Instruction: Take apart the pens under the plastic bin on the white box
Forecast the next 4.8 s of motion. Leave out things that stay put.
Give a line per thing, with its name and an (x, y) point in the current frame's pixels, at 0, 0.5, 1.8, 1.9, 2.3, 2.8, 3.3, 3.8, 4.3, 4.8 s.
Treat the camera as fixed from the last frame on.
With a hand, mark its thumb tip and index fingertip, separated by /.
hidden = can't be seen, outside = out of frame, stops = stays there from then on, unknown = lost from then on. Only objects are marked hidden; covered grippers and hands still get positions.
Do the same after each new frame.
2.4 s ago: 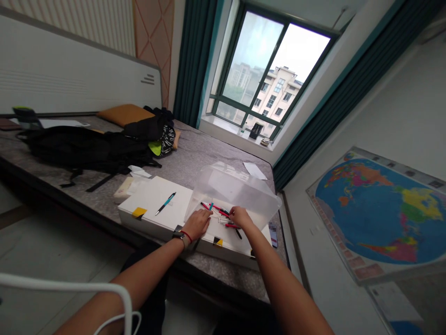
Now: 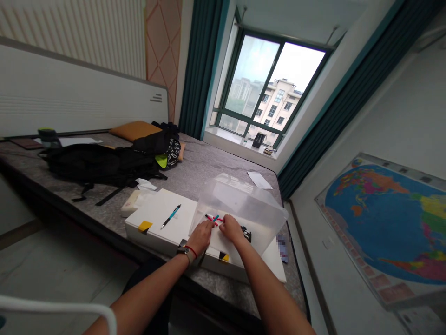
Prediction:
blue and black pen: (215, 220) (216, 224) (215, 231) (215, 231) (215, 229) (214, 228) (218, 230) (218, 229) (214, 226) (215, 226)
right hand: (224, 225)/(223, 223) (230, 231)/(232, 225) (231, 233)/(231, 233) (231, 233)/(231, 233) (232, 233)/(231, 233) (228, 234)/(227, 233) (227, 235)/(223, 233) (223, 233)/(220, 229) (239, 228)/(236, 227) (224, 223)/(221, 222)

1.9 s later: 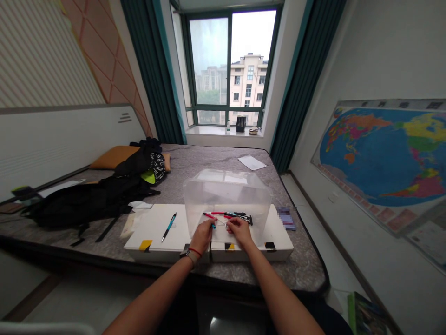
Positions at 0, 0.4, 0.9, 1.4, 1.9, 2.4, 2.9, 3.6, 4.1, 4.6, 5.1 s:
right hand: (227, 222)/(229, 222) (228, 223)/(229, 223) (225, 224)/(225, 223) (221, 226)/(218, 225) (218, 225)/(214, 223) (234, 216)/(231, 215) (221, 215)/(218, 215) (216, 218)/(216, 216) (217, 217)/(216, 217) (214, 224)/(215, 224) (215, 222)/(217, 224)

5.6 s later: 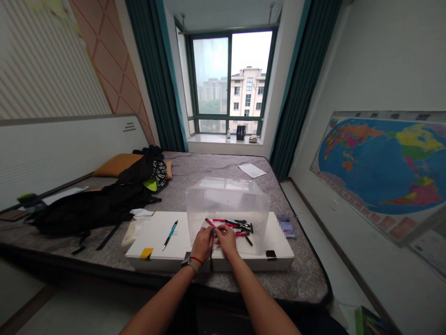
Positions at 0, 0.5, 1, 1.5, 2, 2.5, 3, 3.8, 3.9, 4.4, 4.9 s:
right hand: (216, 229)/(218, 230) (217, 224)/(216, 223) (213, 228)/(208, 225) (234, 214)/(232, 213) (224, 232)/(222, 230) (222, 229)/(220, 229) (221, 230)/(220, 231) (227, 212)/(225, 208) (226, 215)/(225, 211) (214, 217)/(212, 222) (213, 220)/(213, 218)

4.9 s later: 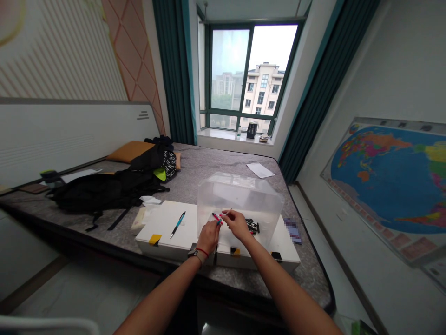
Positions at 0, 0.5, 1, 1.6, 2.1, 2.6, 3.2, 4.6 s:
right hand: (222, 216)/(222, 214) (234, 208)/(230, 210) (236, 230)/(234, 227) (244, 221)/(241, 221) (247, 218)/(245, 218) (246, 221)/(244, 221) (223, 221)/(219, 219) (223, 224)/(223, 225)

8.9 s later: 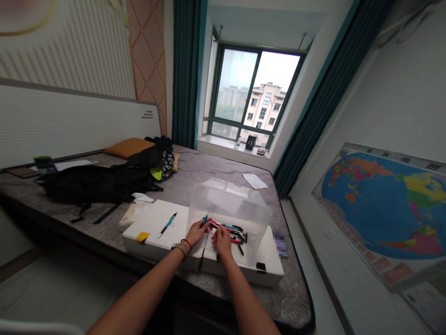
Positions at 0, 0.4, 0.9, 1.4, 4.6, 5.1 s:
left hand: (210, 223)/(212, 220) (210, 223)/(212, 226) (210, 222)/(212, 226) (208, 221)/(211, 224) (211, 224)/(212, 228) (211, 226)/(212, 230)
right hand: (219, 226)/(216, 233) (210, 232)/(210, 237) (209, 232)/(210, 235) (222, 214)/(220, 217) (230, 278)/(235, 269) (230, 280)/(236, 271)

